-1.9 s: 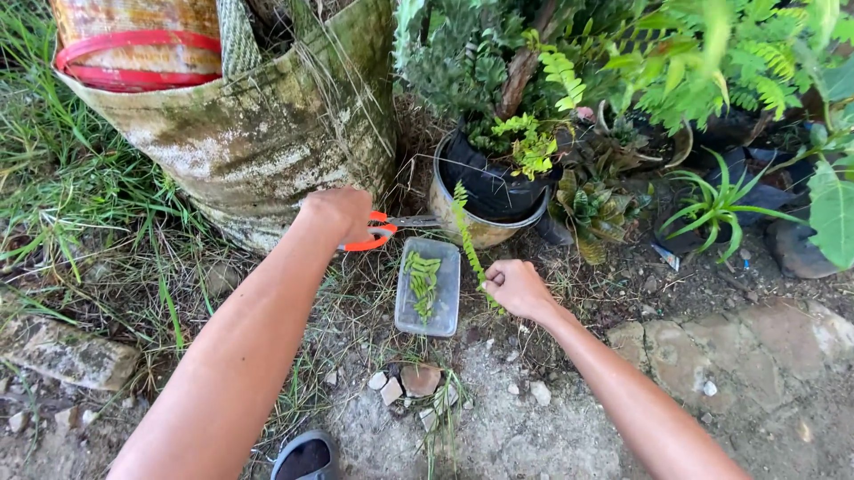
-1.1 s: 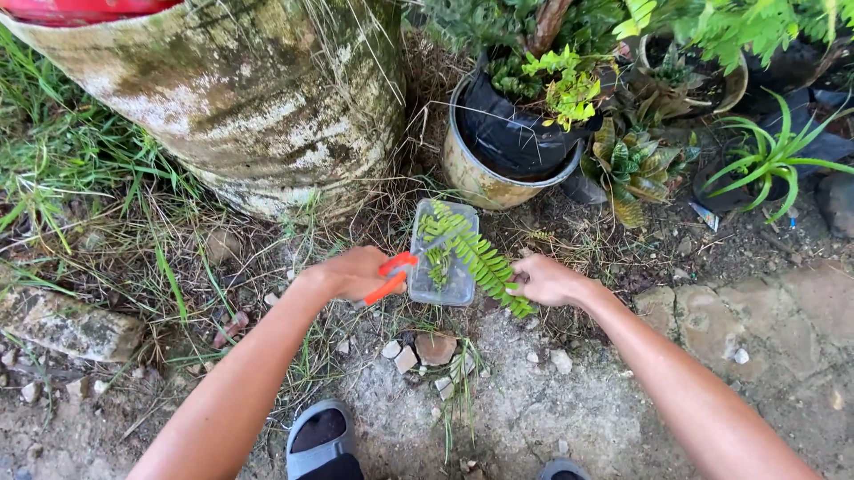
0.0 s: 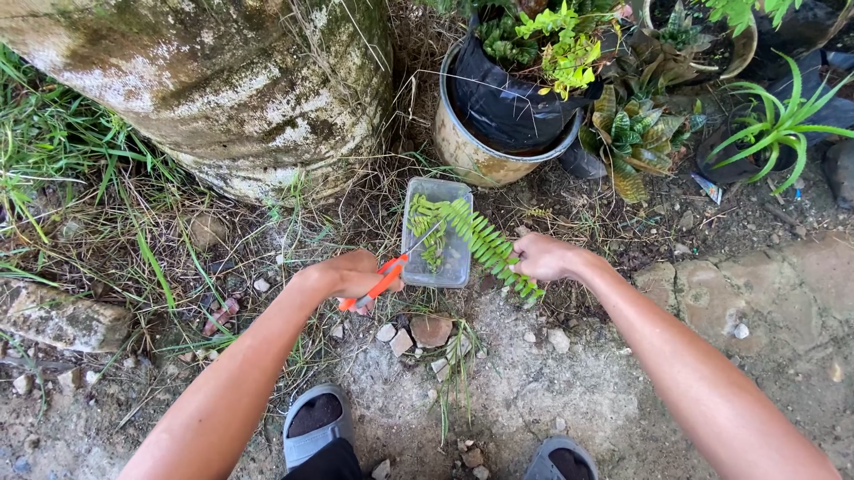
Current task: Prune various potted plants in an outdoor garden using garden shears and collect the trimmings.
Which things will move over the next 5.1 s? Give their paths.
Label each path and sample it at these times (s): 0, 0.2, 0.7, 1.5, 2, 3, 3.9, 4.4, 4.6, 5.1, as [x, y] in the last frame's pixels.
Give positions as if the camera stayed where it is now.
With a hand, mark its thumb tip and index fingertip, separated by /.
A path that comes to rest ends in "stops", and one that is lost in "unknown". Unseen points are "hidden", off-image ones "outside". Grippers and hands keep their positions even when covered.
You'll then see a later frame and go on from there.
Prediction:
green fern frond: [486, 244] [482, 237] [472, 256] [477, 245] [477, 259] [478, 248] [466, 248] [467, 247] [477, 234] [478, 235]
left hand: [402, 286]/[366, 305] [401, 287]/[365, 302] [408, 284]/[370, 297] [409, 291]/[377, 302] [409, 289]/[377, 300] [403, 297]/[374, 310] [412, 291]/[382, 297] [406, 289]/[378, 298] [406, 291]/[378, 300] [416, 285]/[395, 295]
right hand: [510, 271]/[516, 272] [505, 264]/[508, 269] [493, 272]/[495, 278] [490, 257]/[485, 262] [484, 267]/[479, 271] [491, 254]/[488, 256] [474, 254]/[467, 257] [471, 249]/[467, 254] [482, 234]/[478, 239] [478, 229]/[474, 237]

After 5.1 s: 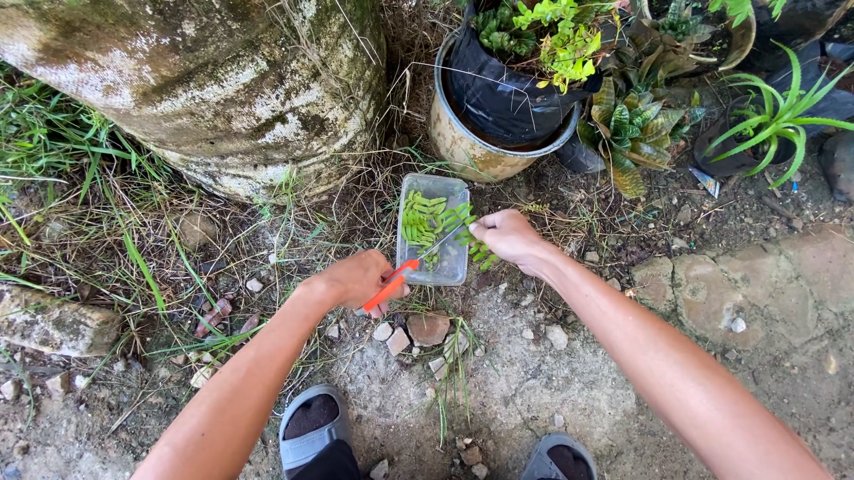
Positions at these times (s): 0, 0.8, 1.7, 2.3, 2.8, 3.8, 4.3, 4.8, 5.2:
orange-handled garden shears: [406, 268] [400, 275] [389, 274] [405, 276] [403, 275] [384, 225] [502, 210] [488, 203] [509, 174]
green fern frond: [471, 237] [459, 227] [450, 237] [446, 232] [447, 215] hidden hidden hidden hidden
left hand: [408, 290]/[387, 300] [400, 298]/[367, 307] [390, 297]/[369, 310] [410, 295]/[387, 309] [406, 295]/[389, 305] [378, 244]/[350, 240] [488, 234]/[466, 224] [467, 226]/[441, 209] [496, 201]/[462, 185]
right hand: [472, 231]/[467, 239] [476, 242]/[471, 239] [468, 248]/[462, 244] [466, 235]/[463, 234] [457, 247]/[450, 247] [475, 237]/[475, 234] [585, 260]/[592, 254] [649, 250]/[654, 246] [674, 222]/[679, 210]

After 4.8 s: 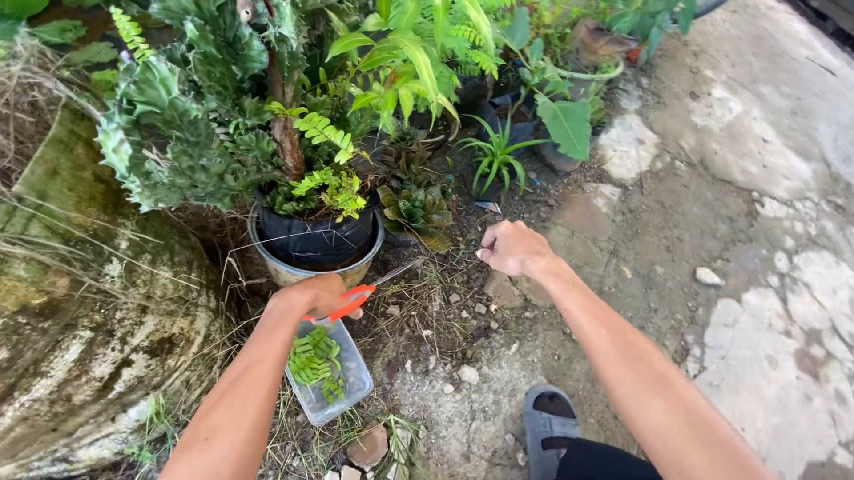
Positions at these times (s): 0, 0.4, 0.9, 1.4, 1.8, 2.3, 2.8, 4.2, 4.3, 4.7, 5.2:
orange-handled garden shears: [364, 291] [366, 262] [381, 260] [389, 260] [388, 255] [389, 258] [391, 261] [393, 261] [392, 261] [390, 251] [396, 250]
broad striped snake plant leaf: [435, 240] [435, 240] [435, 240] [435, 240] [435, 240] [432, 221] [432, 230] [440, 231] [438, 224] [429, 232] [428, 234]
left hand: [359, 318]/[331, 319] [368, 287]/[336, 291] [382, 269]/[349, 275] [393, 285]/[357, 282] [396, 278]/[365, 293] [395, 278]/[371, 290] [392, 283]/[364, 292] [400, 282]/[373, 294] [399, 281]/[373, 294] [400, 264]/[370, 274] [383, 265]/[377, 270]
right hand: [483, 255]/[485, 250] [487, 228]/[485, 218] [463, 193]/[460, 197] [456, 188]/[453, 193] [464, 218]/[458, 219] [435, 244]/[442, 248] [442, 249]/[448, 246] [447, 223]/[442, 238] [438, 233]/[433, 238] [431, 247]/[433, 256] [431, 249]/[444, 232]

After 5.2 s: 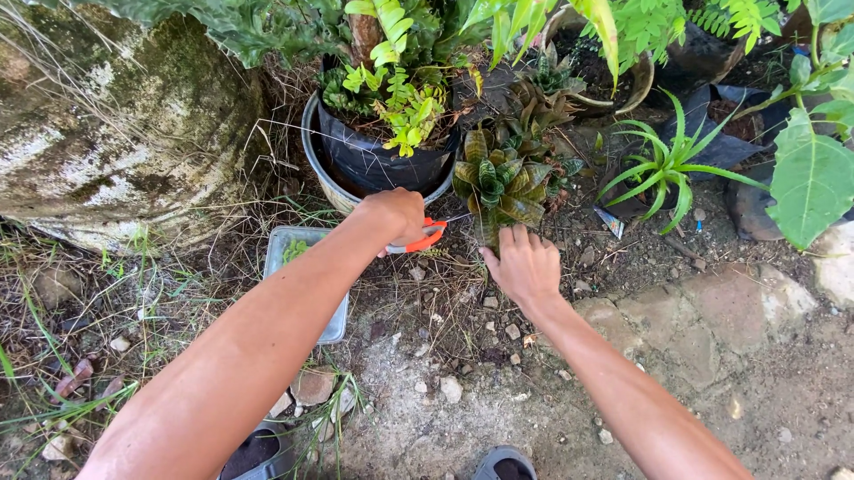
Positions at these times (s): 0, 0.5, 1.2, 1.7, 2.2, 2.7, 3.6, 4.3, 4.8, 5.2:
orange-handled garden shears: [435, 228] [434, 236] [453, 236] [453, 236] [452, 239] [448, 238] [454, 236] [463, 241] [461, 243] [456, 244]
broad striped snake plant leaf: [491, 229] [506, 219] [534, 223] [518, 227] [512, 225] [510, 224] [515, 228] [511, 222] stops
left hand: [408, 236]/[402, 236] [442, 250]/[409, 261] [466, 247]/[441, 272] [467, 244]/[442, 269] [452, 257]/[429, 270] [452, 254]/[432, 269] [462, 250]/[438, 269] [474, 250]/[450, 272] [471, 256]/[448, 274] [461, 260]/[442, 274]
right hand: [482, 248]/[511, 238] [532, 230]/[527, 226] [561, 240]/[548, 226] [549, 248]/[535, 234] [546, 255]/[525, 232] [532, 260]/[524, 232] [536, 248]/[532, 229] [527, 251]/[522, 231] stops

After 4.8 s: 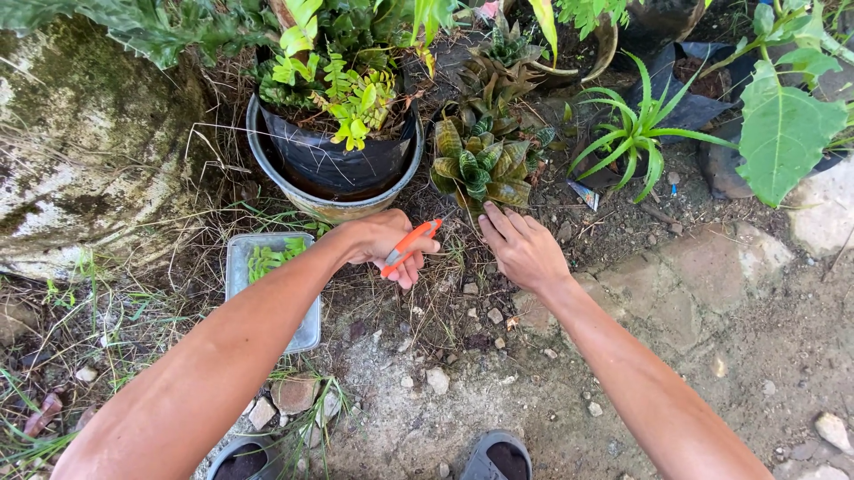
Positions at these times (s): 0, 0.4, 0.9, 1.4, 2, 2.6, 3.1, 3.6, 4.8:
orange-handled garden shears: [424, 233] [420, 235] [426, 236] [415, 235] [395, 260] [330, 261] [290, 268] [229, 315] [131, 342]
broad striped snake plant leaf: [472, 207] [476, 206] [478, 209] [496, 214] [478, 258] [426, 246] [388, 241] [347, 248] [251, 292]
left hand: [436, 247]/[415, 267] [426, 252]/[409, 268] [436, 250]/[418, 270] [410, 263]/[403, 270] [383, 282]/[353, 274] [314, 285]/[282, 273] [255, 295]/[253, 281] [219, 352]/[190, 326] [141, 380]/[92, 404]
right hand: [494, 239]/[488, 216] [496, 234]/[494, 213] [496, 238]/[493, 214] [502, 237]/[506, 226] [489, 260]/[487, 260] [445, 250]/[443, 232] [407, 253]/[405, 235] [360, 265]/[361, 253] [258, 330]/[271, 272]

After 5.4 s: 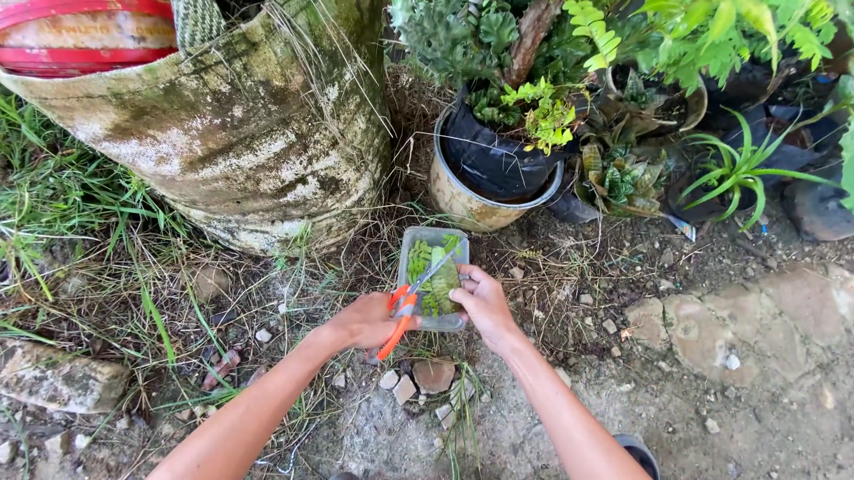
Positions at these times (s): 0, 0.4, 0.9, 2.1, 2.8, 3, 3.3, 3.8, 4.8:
orange-handled garden shears: [410, 293] [403, 297] [401, 307] [409, 312] [404, 306] [407, 303] [412, 302] [412, 301] [404, 298]
broad striped snake plant leaf: [443, 275] [442, 284] [446, 298] [454, 291] [469, 282] [461, 279] [452, 287] [454, 287] [467, 275]
left hand: [419, 323]/[390, 332] [408, 322]/[375, 326] [405, 330]/[370, 337] [423, 328]/[381, 343] [415, 325]/[367, 343] [416, 325]/[370, 337] [421, 325]/[376, 334] [419, 320]/[380, 331] [410, 321]/[371, 331]
right hand: [452, 293]/[450, 270] [447, 290]/[446, 277] [449, 302]/[449, 291] [457, 304]/[453, 286] [472, 283]/[469, 277] [466, 277]/[462, 279] [455, 287]/[451, 281] [455, 286]/[453, 276] [471, 275]/[467, 273]

